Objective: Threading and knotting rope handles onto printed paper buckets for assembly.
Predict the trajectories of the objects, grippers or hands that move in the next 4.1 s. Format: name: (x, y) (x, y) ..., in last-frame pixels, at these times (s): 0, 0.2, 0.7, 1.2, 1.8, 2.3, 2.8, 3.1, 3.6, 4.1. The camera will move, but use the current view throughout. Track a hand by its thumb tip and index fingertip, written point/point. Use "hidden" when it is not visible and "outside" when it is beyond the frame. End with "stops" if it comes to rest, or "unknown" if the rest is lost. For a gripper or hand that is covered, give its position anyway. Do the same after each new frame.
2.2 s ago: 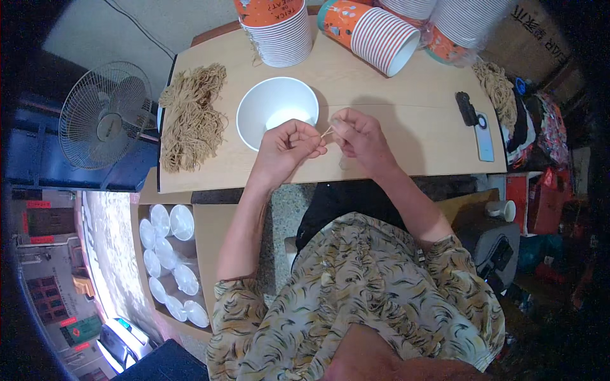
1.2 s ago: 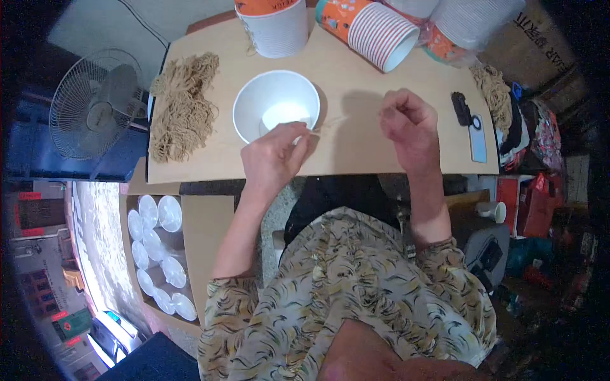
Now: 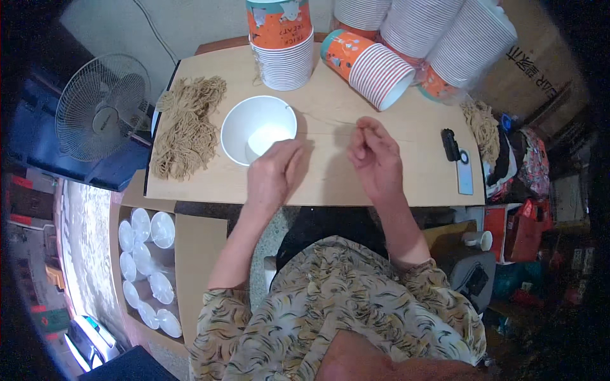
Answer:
orange printed paper bucket with white inside: (259, 130) (260, 131) (260, 131) (260, 131) (257, 137) (277, 164) (280, 164) (280, 162) (260, 145) (253, 144)
tan twine strand: (326, 120) (323, 126) (307, 138) (307, 145) (275, 129) (284, 157) (293, 157) (294, 155) (267, 138) (259, 139)
left hand: (300, 152)/(299, 142) (332, 164)/(338, 158) (313, 195)/(315, 191) (285, 190)/(285, 184) (248, 184)/(254, 171) (266, 212)/(271, 203) (267, 211)/(273, 203) (267, 211)/(272, 200) (262, 186)/(267, 176) (258, 185)/(267, 174)
right hand: (372, 129)/(361, 118) (360, 125)/(350, 117) (331, 172)/(324, 158) (336, 163)/(332, 166) (268, 143)/(274, 144) (287, 188)/(294, 189) (288, 192)/(296, 194) (288, 193)/(295, 194) (291, 180)/(288, 178) (286, 177)/(285, 170)

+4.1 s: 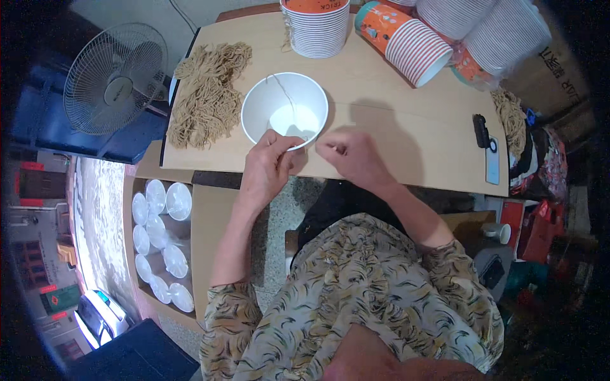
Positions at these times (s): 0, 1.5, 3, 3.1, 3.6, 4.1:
orange printed paper bucket with white inside: (285, 110) (308, 96) (318, 110) stops
tan twine strand: (291, 105) (318, 96) (323, 127) (325, 128) (330, 123) (325, 117)
left hand: (288, 155)/(299, 143) (314, 134)/(316, 129) (310, 134)/(318, 143) (313, 136)/(319, 145) (314, 139)/(319, 137) (317, 133)/(318, 126)
right hand: (320, 148)/(318, 140) (319, 149)/(320, 144) (331, 124)/(334, 126) (331, 126)/(333, 128) (335, 125)/(337, 129) (329, 116)/(330, 119)

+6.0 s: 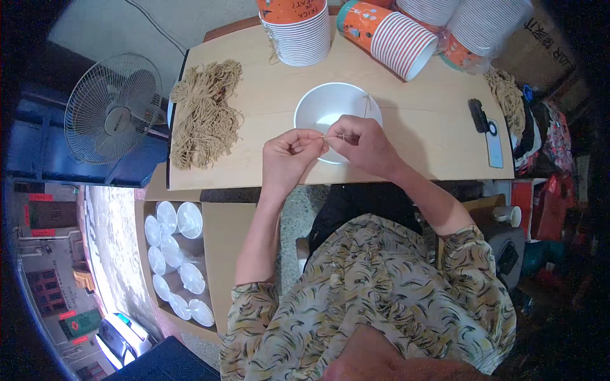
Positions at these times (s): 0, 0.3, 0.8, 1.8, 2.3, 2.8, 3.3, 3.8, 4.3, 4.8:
right hand: (332, 142)/(333, 141) (332, 137)/(333, 137) (333, 126)/(330, 129) (337, 145)/(337, 145) (336, 143)/(331, 140) (338, 138)/(336, 140) (336, 141)/(331, 138) (336, 145)/(334, 142) (337, 144)/(335, 141) (340, 140)/(337, 137)

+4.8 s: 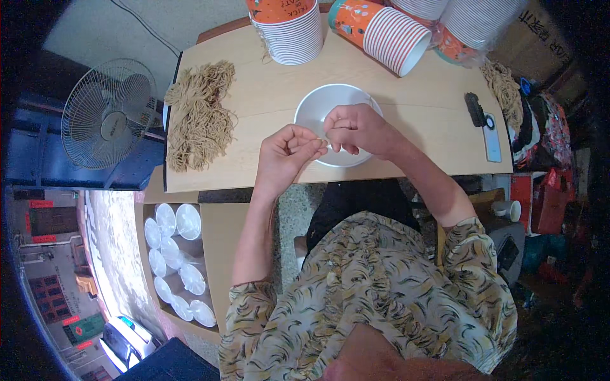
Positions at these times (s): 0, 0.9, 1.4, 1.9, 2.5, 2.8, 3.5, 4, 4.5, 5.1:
orange printed paper bucket with white inside: (337, 120) (337, 120) (337, 120) (347, 123) (308, 64) outside outside outside outside outside
tan twine strand: (327, 139) (327, 133) (329, 125) (346, 137) (277, 61) (239, 26) outside hidden hidden hidden
left hand: (317, 143)/(317, 139) (319, 143)/(317, 139) (321, 138)/(325, 131) (330, 157)/(329, 153) (267, 105)/(274, 97) (247, 56)/(255, 46) outside outside (249, 22)/(252, 16) (358, 52)/(359, 42)
right hand: (332, 138)/(329, 136) (328, 133)/(328, 135) (331, 124)/(329, 123) (357, 129)/(359, 128) (349, 55)/outside (362, 72)/outside outside outside outside (410, 37)/(420, 30)

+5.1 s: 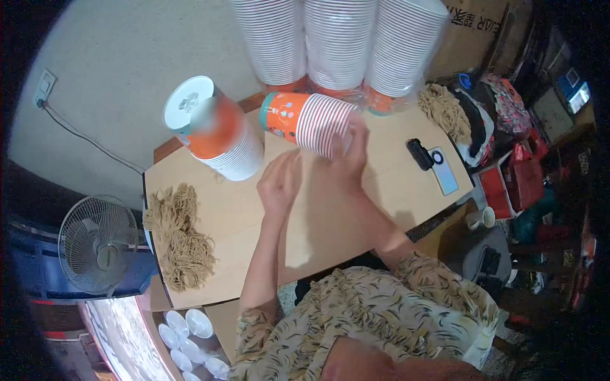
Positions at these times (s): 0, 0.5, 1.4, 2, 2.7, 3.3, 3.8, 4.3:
orange printed paper bucket with white inside: (349, 133) (339, 141) (291, 206) (284, 207) (284, 207) (284, 207) (283, 207) (281, 220)
tan twine strand: hidden hidden (206, 248) (237, 252) (292, 258) (298, 260) (350, 226) (362, 222)
left hand: (290, 165)/(288, 154) (334, 141)/(331, 123) (216, 245)/(211, 245) (291, 272)/(288, 269) (314, 274)/(313, 274) (321, 262)/(318, 260) (291, 251)/(290, 245) (284, 260)/(284, 252)
right hand: (331, 135)/(339, 120) (340, 132)/(333, 136) (299, 242)/(297, 236) (283, 272)/(271, 269) (329, 262)/(327, 260) (329, 257)/(327, 256) (359, 218)/(355, 218) (332, 226)/(332, 219)

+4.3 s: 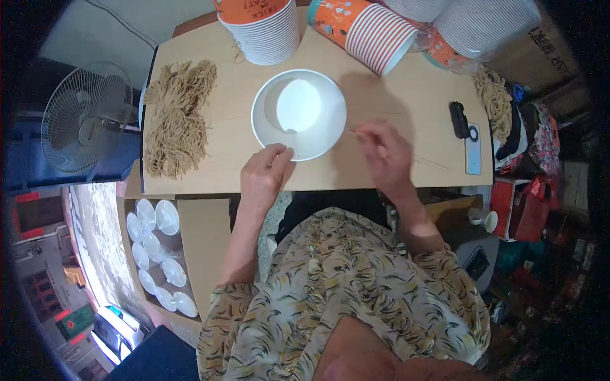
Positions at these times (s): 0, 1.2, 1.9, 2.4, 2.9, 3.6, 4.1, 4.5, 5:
orange printed paper bucket with white inside: (298, 114) (304, 133) (305, 133) (306, 132) (304, 132) (301, 129) (303, 129) (300, 124) (272, 111)
tan twine strand: (396, 148) (315, 165) (312, 166) (312, 166) (309, 167) (307, 163) (305, 165) (305, 154) (356, 163)
left hand: (284, 161)/(288, 151) (293, 181)/(297, 172) (294, 180)/(297, 172) (294, 181)/(300, 171) (292, 181)/(303, 171) (289, 178)/(302, 166) (292, 178)/(300, 167) (291, 173)/(299, 164) (287, 152)/(291, 141)
right hand: (360, 137)/(363, 129) (312, 165)/(317, 164) (313, 164)/(318, 164) (314, 164)/(320, 164) (313, 165)/(318, 166) (310, 158)/(316, 160) (311, 161)/(316, 163) (311, 155)/(312, 153) (299, 154)/(301, 148)

